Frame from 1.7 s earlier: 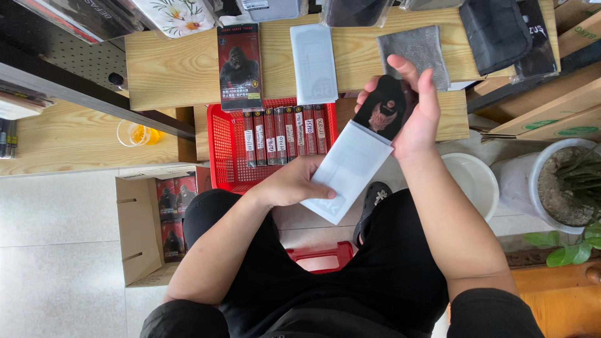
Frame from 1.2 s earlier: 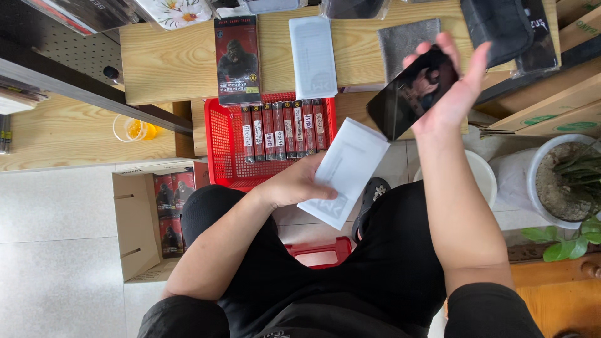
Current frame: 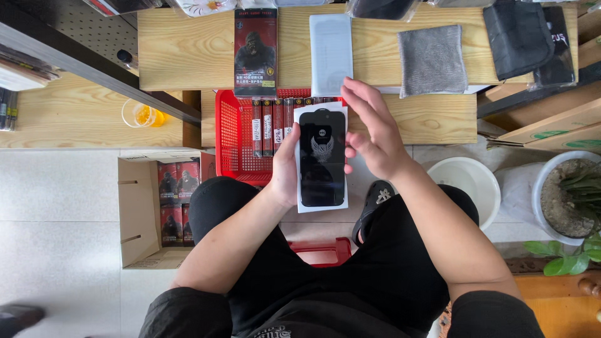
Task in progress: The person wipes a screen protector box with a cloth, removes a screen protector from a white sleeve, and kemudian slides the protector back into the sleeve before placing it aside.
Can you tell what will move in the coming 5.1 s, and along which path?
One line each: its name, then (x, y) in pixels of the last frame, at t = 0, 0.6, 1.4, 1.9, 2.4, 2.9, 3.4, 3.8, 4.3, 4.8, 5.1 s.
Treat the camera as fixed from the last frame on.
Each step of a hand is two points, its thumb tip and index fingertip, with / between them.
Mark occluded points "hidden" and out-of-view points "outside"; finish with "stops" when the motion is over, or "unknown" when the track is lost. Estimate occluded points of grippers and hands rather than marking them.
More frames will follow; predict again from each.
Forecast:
black glass screen protector: (322, 158) (311, 151) (314, 156) (305, 147) (297, 139) (321, 164) (299, 140) (306, 145) (327, 170) (331, 168) (317, 156)
white paper sleeve: (322, 161) (311, 153) (313, 157) (303, 146) (295, 139) (321, 161) (297, 138) (304, 147) (324, 168) (329, 167) (316, 156)
left hand: (296, 119)/(342, 127) (283, 113)/(332, 119) (290, 119)/(337, 129) (276, 112)/(326, 115) (262, 105)/(322, 111) (301, 126)/(344, 136) (267, 110)/(322, 115) (275, 107)/(330, 113) (324, 139)/(352, 145) (319, 134)/(355, 142) (297, 123)/(344, 133)
right hand: (347, 142)/(339, 93) (320, 184)/(301, 137) (332, 164)/(325, 108) (305, 211)/(284, 162) (305, 229)/(278, 195) (345, 165)/(321, 123) (307, 233)/(282, 198) (305, 215)/(281, 184) (332, 182)/(311, 137) (335, 174)/(321, 123) (349, 161)/(339, 108)

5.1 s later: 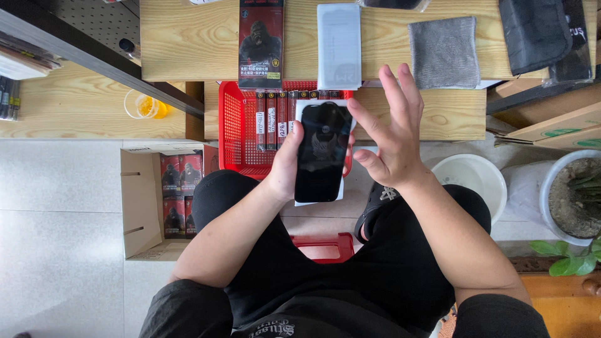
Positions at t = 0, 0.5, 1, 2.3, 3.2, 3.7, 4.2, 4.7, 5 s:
black glass screen protector: (323, 152) (323, 148) (283, 117) (282, 120) (280, 121) (298, 128) (327, 152) (338, 158) (338, 145)
white paper sleeve: (321, 152) (322, 147) (283, 120) (281, 125) (277, 125) (290, 139) (309, 153) (326, 146) (326, 134)
left hand: (303, 117)/(351, 129) (301, 115)/(334, 118) (249, 88)/(296, 81) (237, 92)/(260, 65) (238, 91)/(261, 69) (264, 95)/(286, 77) (318, 123)/(329, 95) (357, 167)/(344, 103) (360, 160)/(333, 93)
right hand: (355, 158)/(347, 102) (349, 163)/(342, 100) (328, 198)/(310, 144) (334, 207)/(309, 166) (338, 204)/(318, 159) (321, 222)/(301, 180) (337, 201)/(312, 160) (361, 168)/(338, 128) (347, 147)/(359, 90)

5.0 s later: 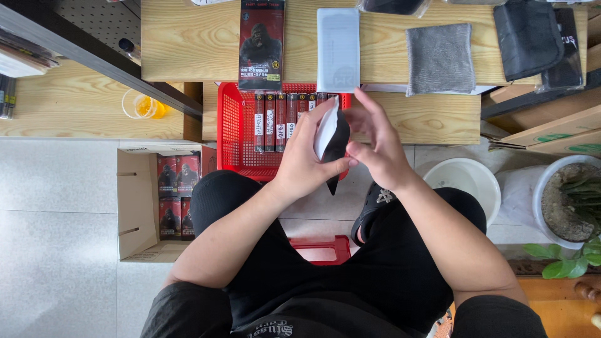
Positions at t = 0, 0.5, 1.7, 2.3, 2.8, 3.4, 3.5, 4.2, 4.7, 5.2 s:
black glass screen protector: (337, 146) (365, 135) (387, 134) (380, 137) (386, 136) (383, 134) (382, 133) (405, 112) (397, 114) (395, 114)
white paper sleeve: (326, 134) (313, 137) (322, 140) (322, 143) (335, 143) (327, 164) (327, 164) (332, 160) (336, 152) (338, 149)
left hand: (359, 161)/(333, 94) (320, 106)/(321, 104) (325, 115)/(328, 124) (324, 118)/(325, 129) (337, 139)/(338, 140) (341, 150)/(344, 128) (338, 145)/(342, 132) (336, 137)/(340, 131) (338, 138)/(338, 138) (339, 140)/(341, 140)
right hand: (346, 148)/(358, 92) (393, 105)/(359, 82) (427, 107)/(364, 113) (410, 125)/(366, 100) (410, 143)/(402, 80) (408, 118)/(398, 78) (408, 117)/(400, 77) (452, 89)/(436, 70) (439, 88)/(423, 82) (430, 89)/(419, 88)

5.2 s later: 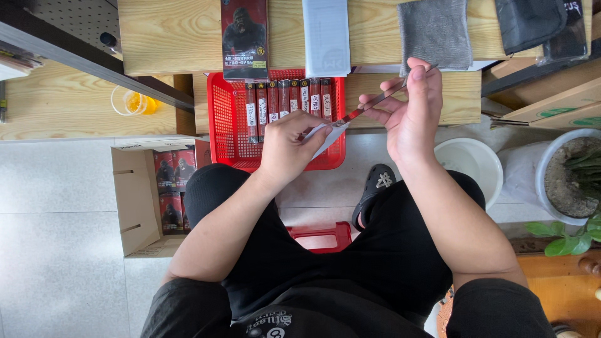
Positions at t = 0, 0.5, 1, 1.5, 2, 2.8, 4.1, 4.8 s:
black glass screen protector: (383, 97) (384, 96) (384, 95) (379, 97) (337, 99) (346, 112) hidden hidden
white paper sleeve: (326, 137) (327, 131) (326, 129) (326, 130) (318, 156) (331, 148) (326, 153) (312, 132)
left hand: (327, 127)/(328, 127) (329, 128)/(329, 121) (330, 128)/(328, 121) (333, 130)/(333, 123) (325, 115)/(329, 117) (328, 123)/(329, 117) (341, 133)/(333, 117) (303, 98)/(303, 103)
right hand: (418, 68)/(408, 67) (411, 70)/(412, 68) (412, 69)/(411, 75) (388, 81)/(407, 74) (337, 120)/(347, 77) (355, 106)/(354, 104) (338, 129)/(340, 111) (310, 157)/(309, 149)

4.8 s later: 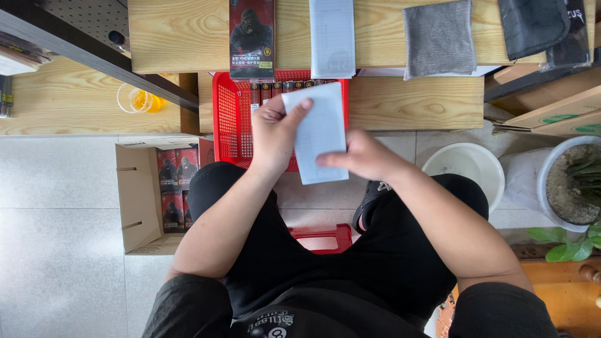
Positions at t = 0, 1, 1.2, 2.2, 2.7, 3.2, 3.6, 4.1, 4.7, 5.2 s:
white paper sleeve: (316, 132) (348, 135) (346, 136) (313, 90) (249, 32) (252, 25) (253, 25) (251, 31) stops
white paper sleeve: (332, 36) (332, 36) (332, 36) (332, 36) (332, 36) (332, 36) (334, 33) (337, 54) (312, 155) (317, 142)
left hand: (309, 98)/(309, 103) (340, 125)/(326, 137) (343, 125)/(326, 134) (296, 95)/(283, 73) (236, 46)/(240, 32) (280, 52)/(241, 33) (282, 58)/(245, 33) (307, 73)/(286, 47) (293, 88)/(345, 80) (299, 104)/(353, 108)
right hand: (315, 156)/(313, 149) (359, 93)/(356, 118) (367, 100)/(363, 107) (318, 126)/(317, 137) (338, 91)/(343, 113) (339, 65)/(361, 75) (353, 63)/(358, 77) (360, 80)/(367, 76) (308, 161)/(307, 169) (308, 164)/(312, 163)

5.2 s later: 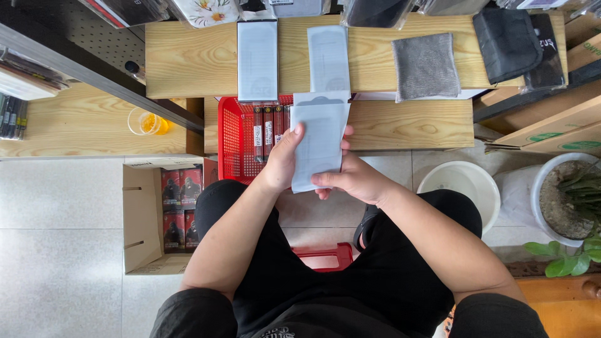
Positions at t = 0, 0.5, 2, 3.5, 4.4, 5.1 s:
white paper sleeve: (319, 143) (311, 143) (343, 171) (361, 153) (367, 178) (360, 210)
black glass screen protector: hidden hidden (355, 128) (388, 108) (421, 110) (356, 163)
left hand: (302, 122)/(349, 126) (289, 122)/(340, 118) (346, 156)/(363, 144) (329, 181)/(342, 165) (335, 200)/(356, 174) (340, 146)/(379, 155)
right hand: (309, 178)/(313, 178) (306, 189)/(312, 190) (364, 124)/(360, 125) (401, 94)/(400, 94) (489, 62)/(443, 61) (391, 97)/(347, 108)

